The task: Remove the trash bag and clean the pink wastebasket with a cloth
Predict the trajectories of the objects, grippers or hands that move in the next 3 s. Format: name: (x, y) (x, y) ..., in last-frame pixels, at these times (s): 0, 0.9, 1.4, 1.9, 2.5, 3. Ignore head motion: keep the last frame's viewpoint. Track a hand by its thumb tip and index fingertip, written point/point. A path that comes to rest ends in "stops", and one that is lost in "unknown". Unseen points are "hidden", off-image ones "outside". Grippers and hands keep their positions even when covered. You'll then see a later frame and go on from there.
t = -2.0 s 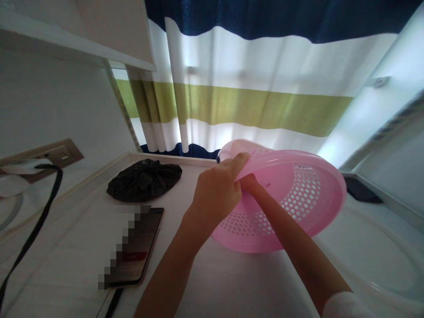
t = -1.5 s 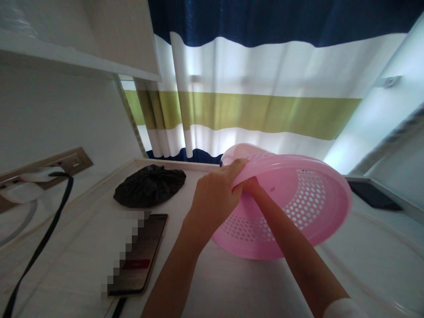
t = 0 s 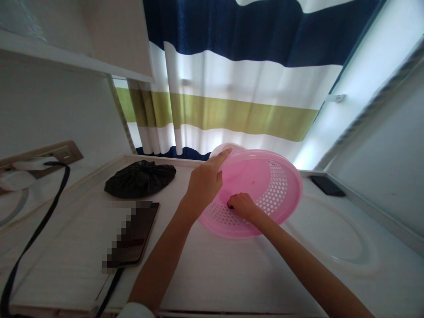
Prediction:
pink perforated wastebasket: (250, 191) (247, 186) (241, 179) (240, 181) (252, 193) (251, 195)
left hand: (220, 170)/(230, 150) (226, 167)/(226, 155) (230, 163)/(221, 157) (215, 167)/(211, 169) (219, 169)/(233, 135) (220, 170)/(234, 153)

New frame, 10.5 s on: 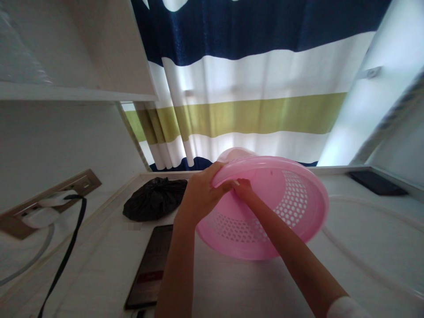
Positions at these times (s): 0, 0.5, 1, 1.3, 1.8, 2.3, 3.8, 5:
pink perforated wastebasket: (261, 204) (267, 215) (280, 232) (283, 236) (272, 225) (259, 217) (263, 208) (273, 227)
small dark cloth: hidden (239, 202) (248, 223) (248, 227) (242, 213) (237, 200) (238, 192) (240, 217)
left hand: (236, 179)/(234, 169) (236, 179)/(235, 155) (248, 190)/(261, 167) (253, 191)/(266, 169) (253, 196)/(244, 173) (235, 188)/(224, 178) (235, 180)/(239, 155) (249, 192)/(254, 164)

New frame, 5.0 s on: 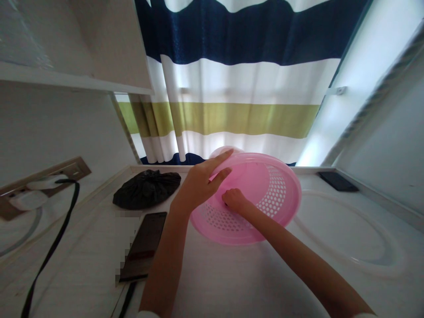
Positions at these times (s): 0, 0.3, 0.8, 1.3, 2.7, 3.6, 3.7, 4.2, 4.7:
pink perforated wastebasket: (245, 196) (243, 192) (240, 187) (241, 190) (251, 198) (246, 192) (245, 191) (243, 189) (241, 192)
small dark cloth: (225, 204) (225, 192) hidden hidden (231, 209) (227, 192) (226, 191) (225, 184) (229, 197)
left hand: (230, 172)/(235, 152) (230, 170)/(234, 152) (224, 169)/(223, 155) (226, 169)/(219, 147) (236, 172)/(241, 152) (229, 171)/(235, 153) (228, 171)/(234, 153) (217, 170)/(224, 156) (210, 172)/(217, 161)
right hand: (227, 199)/(226, 201) (225, 187)/(224, 187) unknown

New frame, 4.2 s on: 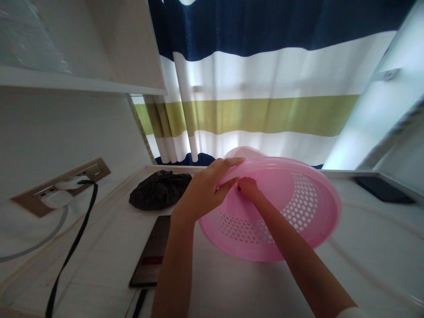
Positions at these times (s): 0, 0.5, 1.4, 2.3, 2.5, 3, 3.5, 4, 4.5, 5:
pink perforated wastebasket: (269, 206) (265, 210) (263, 212) (262, 204) (263, 204) (265, 213) (265, 214) (266, 214) (267, 210) (263, 203)
small dark cloth: (239, 188) (245, 203) (243, 214) (237, 189) (237, 188) (240, 198) (243, 216) (244, 220) (238, 203) (235, 188)
left hand: (234, 180)/(243, 163) (226, 182)/(235, 169) (240, 180)/(238, 173) (234, 177)/(233, 175) (235, 177)/(233, 174) (237, 178)/(234, 178) (239, 180)/(232, 182) (242, 180)/(233, 181) (245, 180)/(233, 181) (238, 173)/(231, 177)
right hand: (239, 184)/(241, 185) (242, 198)/(241, 195) (241, 210)/(239, 208) (236, 184)/(238, 187) (237, 185)/(238, 186) (240, 195)/(239, 194) (244, 213)/(241, 211) (243, 217)/(240, 215) (238, 200)/(238, 198) (235, 185)/(236, 185)

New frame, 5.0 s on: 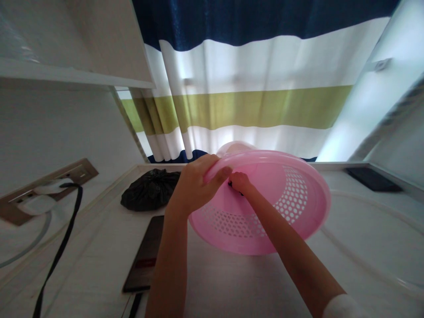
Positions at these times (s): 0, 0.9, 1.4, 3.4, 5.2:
pink perforated wastebasket: (258, 200) (262, 198) (301, 230) (268, 218) (265, 214)
small dark cloth: (231, 185) (234, 185) (242, 198) hidden hidden
left hand: (230, 169)/(224, 173) (227, 170)/(222, 173) (271, 193)/(277, 154) (241, 188)/(243, 160) (228, 191)/(231, 170)
right hand: (231, 181)/(232, 181) (235, 182)/(236, 182) (244, 196)/(243, 196) unknown

